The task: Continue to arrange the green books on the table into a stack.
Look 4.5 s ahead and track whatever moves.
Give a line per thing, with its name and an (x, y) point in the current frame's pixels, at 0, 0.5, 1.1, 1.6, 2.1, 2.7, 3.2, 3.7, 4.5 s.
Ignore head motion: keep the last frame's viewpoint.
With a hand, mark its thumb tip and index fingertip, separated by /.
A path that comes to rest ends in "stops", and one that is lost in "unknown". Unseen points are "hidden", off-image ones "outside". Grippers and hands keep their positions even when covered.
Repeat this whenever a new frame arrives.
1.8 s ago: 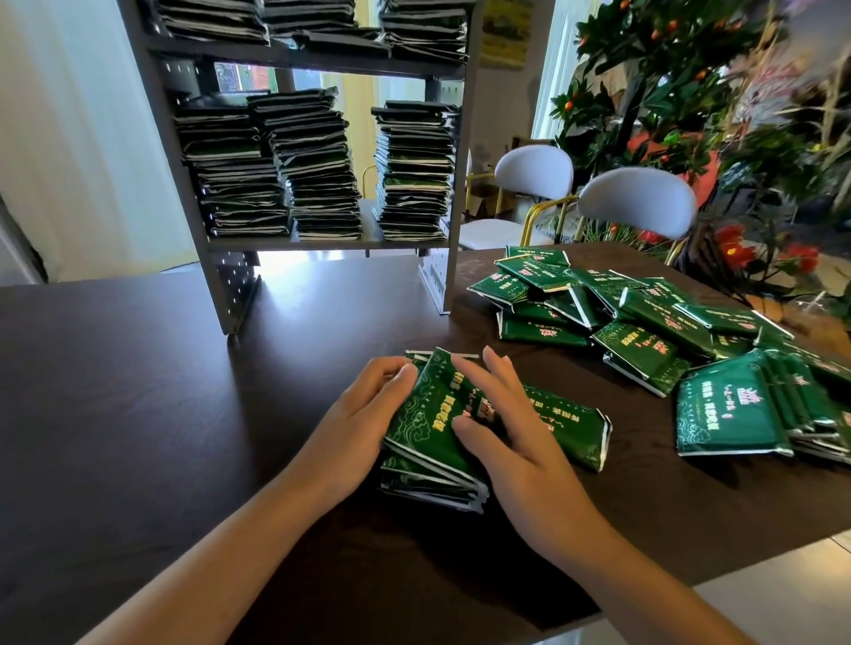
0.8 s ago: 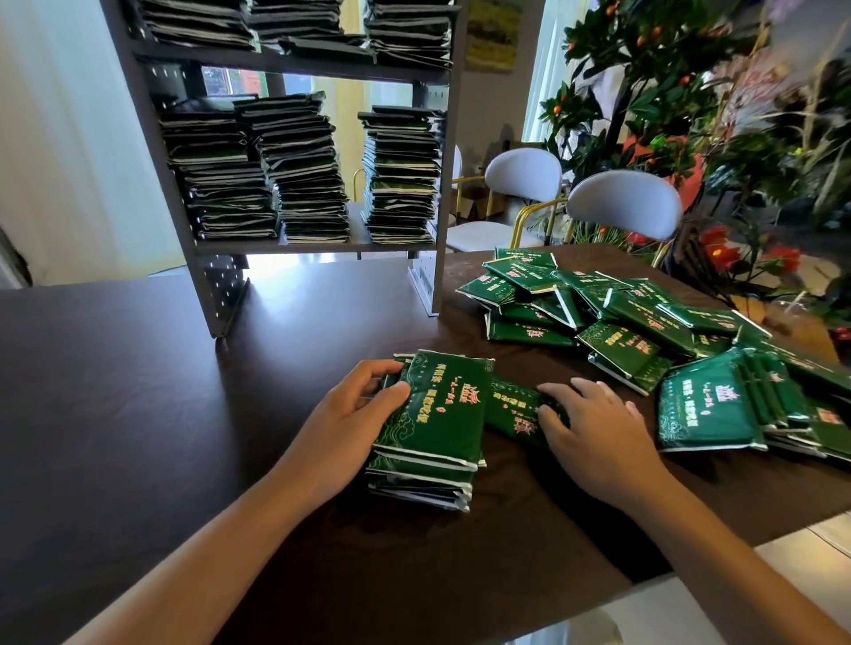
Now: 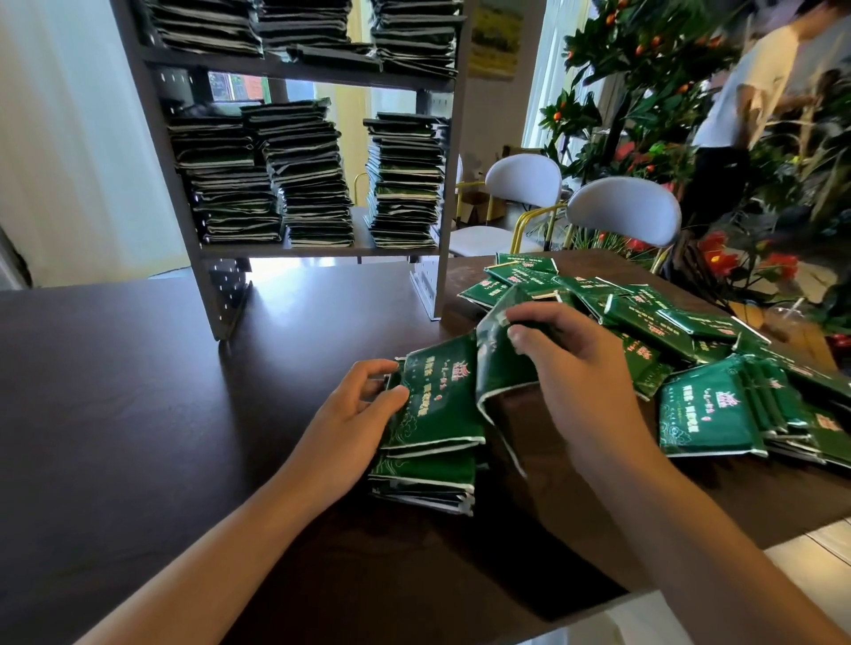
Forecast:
stack of green books: (428, 439) (424, 462) (432, 461) (488, 424) (536, 418) (562, 427) (544, 423) (537, 451) (538, 445)
green book: (508, 348) (458, 389) (506, 408) (606, 378) (694, 447) (709, 398) (662, 403) hidden hidden
green book: (709, 411) (709, 411) (709, 411) (709, 411) (709, 411) (709, 411) (692, 394) (573, 367) (541, 395)
green book: hidden hidden hidden hidden hidden hidden hidden (773, 402) (720, 400)
left hand: (402, 385)/(408, 362) (403, 364)/(427, 353) (431, 375)/(431, 357) (506, 432)/(482, 369) (562, 473)/(514, 351) (595, 424)/(548, 393) (560, 389)/(489, 314) (522, 366)/(537, 354) (508, 375)/(496, 337)
right hand: (511, 333)/(500, 317) (460, 381)/(447, 371) (446, 399)/(481, 329) (504, 418)/(544, 317) (575, 459)/(573, 326) (625, 379)/(608, 314) (690, 410)/(656, 391) (594, 388)/(558, 338) (710, 454)/(649, 386)

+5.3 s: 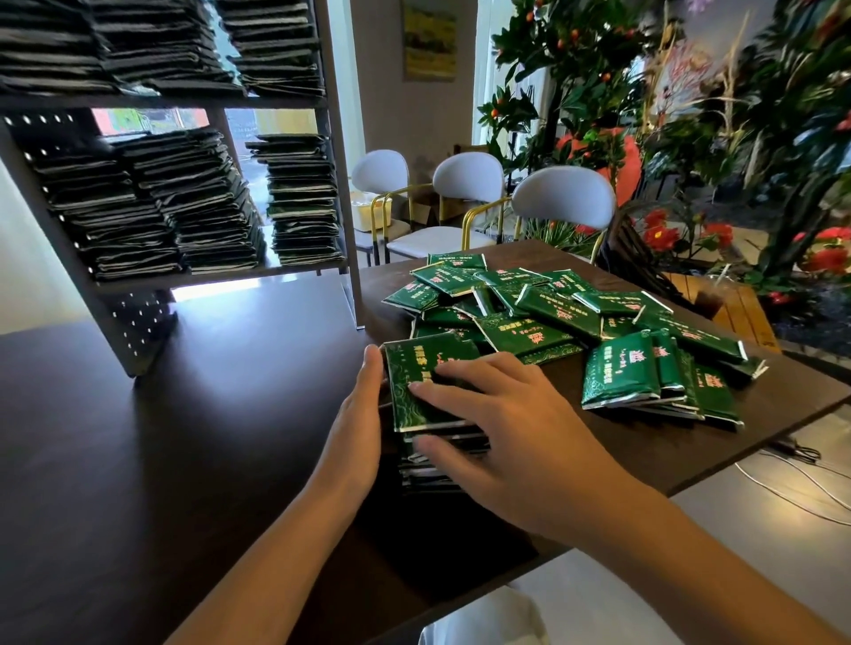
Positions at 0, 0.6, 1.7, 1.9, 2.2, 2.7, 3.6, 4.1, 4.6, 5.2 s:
stack of green books: (428, 446) (454, 424) (456, 426) (462, 424) (461, 422) (454, 428) (461, 424) (462, 423) (460, 422) (442, 439)
green book: (432, 379) (448, 386) hidden hidden hidden hidden hidden hidden hidden hidden
green book: (620, 371) (611, 362) (450, 386) (457, 384) (456, 384) (445, 392) hidden hidden hidden hidden
green book: hidden hidden (648, 367) (639, 351) (615, 365) (458, 331) (455, 381) (456, 381) (453, 385) hidden
green book: hidden hidden hidden hidden hidden (651, 379) (637, 370) (532, 322) (488, 258) (448, 384)
left hand: (384, 355)/(434, 368) (412, 374)/(427, 358) (411, 373)/(432, 355) (415, 373)/(432, 351) (412, 373)/(429, 351) (413, 357)/(432, 346) (401, 364)/(436, 364) (402, 364)/(437, 365) (405, 367)/(427, 356) (398, 361)/(435, 361)
right hand: (416, 436)/(406, 386) (593, 402)/(570, 377) (508, 365)/(493, 312) (593, 401)/(576, 344) (593, 386)/(569, 361) (483, 351)/(459, 308) (615, 407)/(591, 359) (554, 305)/(535, 265) (544, 248)/(532, 183) (436, 395)/(413, 335)

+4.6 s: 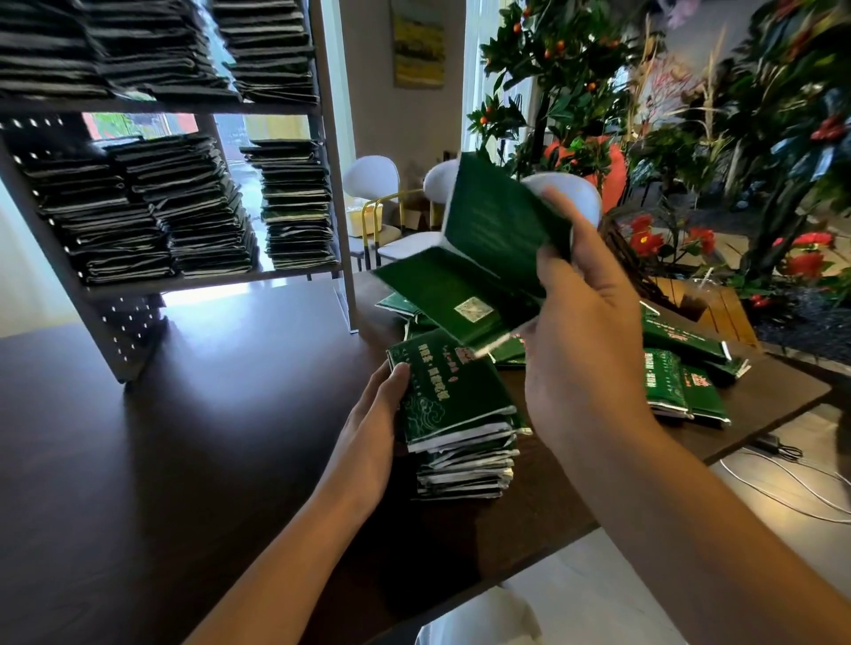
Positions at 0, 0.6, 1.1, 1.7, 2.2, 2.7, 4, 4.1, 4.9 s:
stack of green books: (456, 423) (439, 440) (457, 418) (459, 416) (442, 440) (444, 425) (451, 419) (451, 418) (440, 410)
green book: (485, 259) (450, 380) (455, 378) (457, 377) hidden hidden hidden hidden hidden
green book: (661, 379) (661, 379) (644, 369) (525, 318) (430, 376) (448, 380) (441, 378) (446, 377) hidden
green book: hidden hidden hidden (671, 385) (671, 385) (671, 385) (563, 356) (537, 315) (433, 362)
left hand: (401, 369)/(422, 358) (395, 363)/(430, 362) (403, 369)/(436, 370) (404, 367)/(432, 367) (369, 357)/(431, 364) (379, 354)/(435, 359) (390, 366)/(442, 376) (391, 364)/(442, 374) (381, 333)/(436, 353)
right hand: (537, 251)/(526, 188) (435, 394)/(411, 336) (617, 415)/(597, 358) (519, 319)/(499, 281) (439, 417)/(408, 375) (448, 394)/(427, 332) (574, 374)/(561, 338) (559, 339)/(541, 304) (492, 296)/(469, 282)

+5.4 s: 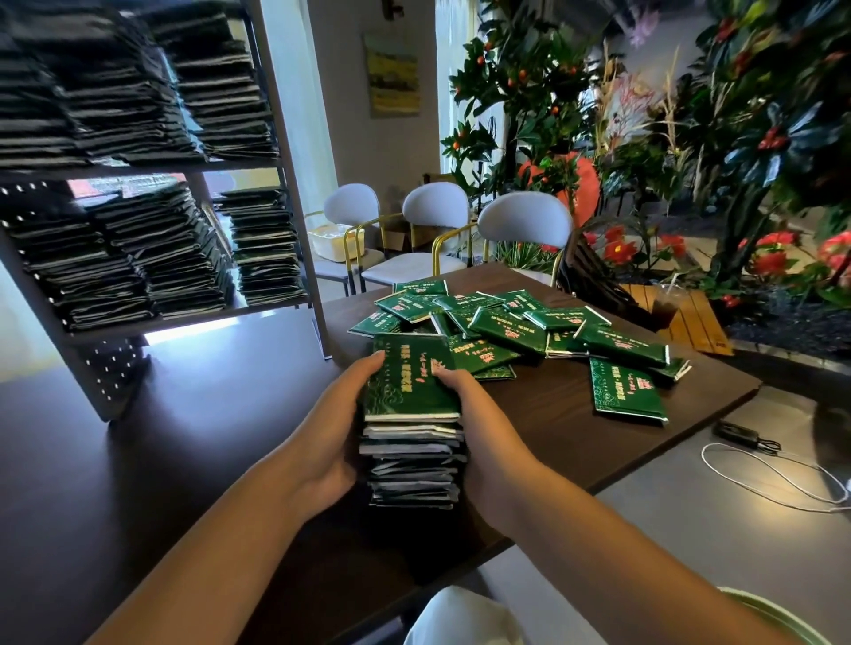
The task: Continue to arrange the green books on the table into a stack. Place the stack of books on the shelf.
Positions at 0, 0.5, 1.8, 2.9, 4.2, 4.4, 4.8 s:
stack of green books: (414, 426) (408, 429) (434, 424) (421, 431) (258, 203) outside outside
green book: (412, 376) (413, 380) (440, 371) hidden hidden hidden hidden
green book: (626, 391) (626, 391) (534, 427) (424, 360) (164, 19) outside outside
left hand: (390, 359)/(428, 378) (386, 358)/(428, 397) (414, 358)/(436, 411) (391, 351)/(437, 402) (163, 46)/(266, 135) outside outside
right hand: (420, 370)/(427, 379) (426, 380)/(401, 405) (494, 483)/(495, 417) (433, 387)/(400, 363) (236, 53)/(213, 180) outside outside

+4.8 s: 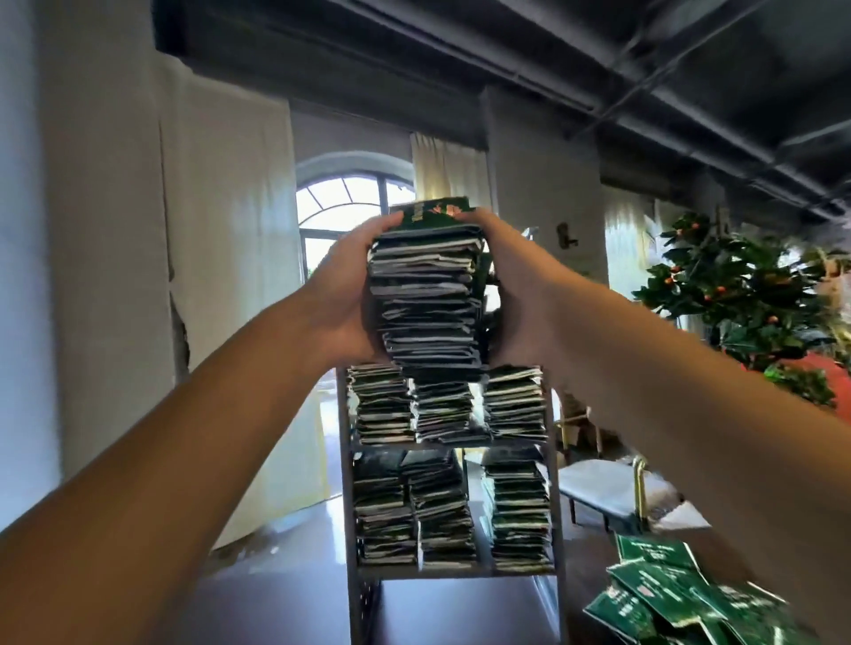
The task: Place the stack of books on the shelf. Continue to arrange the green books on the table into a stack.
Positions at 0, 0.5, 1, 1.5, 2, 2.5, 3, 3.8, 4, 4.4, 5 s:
stack of green books: (428, 290) (407, 226) (399, 269) (392, 290) (378, 292) (383, 291) (377, 290) (377, 290) (377, 290) hidden hidden
green book: (429, 214) (406, 166) (401, 219) (394, 240) (374, 239) (377, 242) (366, 214) hidden hidden hidden hidden
left hand: (425, 229)/(463, 248) (393, 174)/(402, 202) (396, 217)/(399, 229) (385, 226)/(369, 232) (367, 228)/(372, 235) (364, 228)/(364, 246) (344, 187)/(349, 195) (593, 411)/(586, 434) (669, 569)/(667, 584) outside outside
right hand: (449, 220)/(421, 284) (420, 169)/(386, 192) (410, 218)/(382, 217) (399, 231)/(381, 265) (383, 231)/(361, 258) (395, 221)/(392, 235) (416, 207)/(416, 211) (640, 419)/(630, 421) (706, 571)/(697, 582) outside outside

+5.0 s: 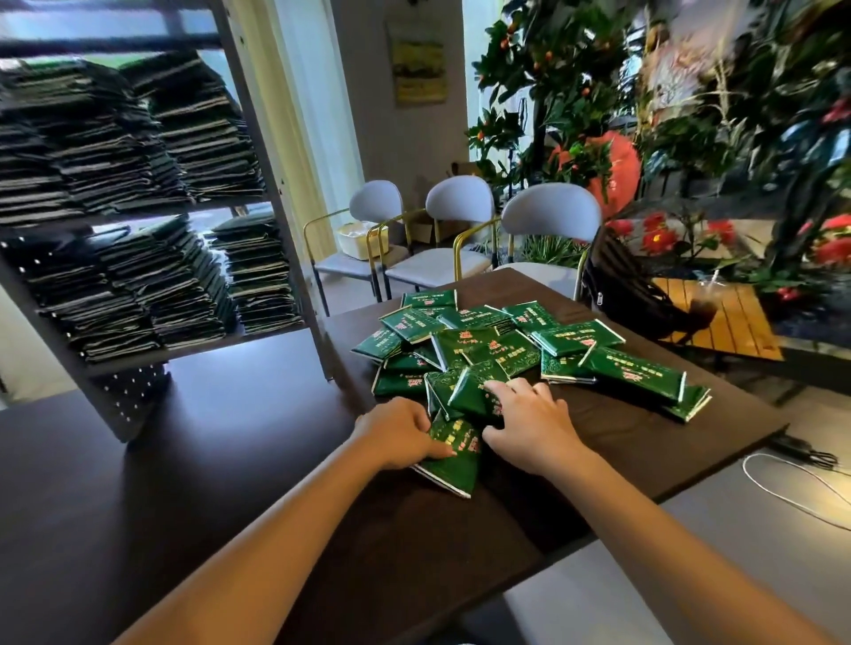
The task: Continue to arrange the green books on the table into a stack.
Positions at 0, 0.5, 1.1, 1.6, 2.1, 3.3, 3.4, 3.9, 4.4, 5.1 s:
green book: (449, 455) (383, 456) (403, 500) hidden hidden hidden hidden hidden hidden hidden
green book: (481, 388) (462, 396) (385, 453) (378, 437) (372, 440) hidden hidden hidden hidden hidden
green book: hidden hidden (466, 391) (450, 399) (442, 401) (366, 431) (366, 432) (361, 432) (361, 436) hidden
green book: hidden hidden hidden hidden hidden (454, 390) (449, 392) (437, 415) (429, 414) (362, 436)
left hand: (456, 450)/(428, 440) (376, 466)/(361, 424) (380, 449)/(384, 453) (370, 431)/(353, 408) (359, 427)/(347, 392) (367, 434)/(355, 393) (363, 432)/(365, 393) (365, 432)/(364, 406) (367, 423)/(361, 426) (363, 423)/(367, 426)
right hand: (484, 425)/(486, 379) (443, 426)/(472, 386) (410, 427)/(403, 408) (428, 425)/(455, 380) (416, 428)/(440, 392) (425, 437)/(404, 402) (428, 430)/(429, 382) (394, 442)/(419, 402) (439, 426)/(432, 409) (381, 416)/(374, 409)

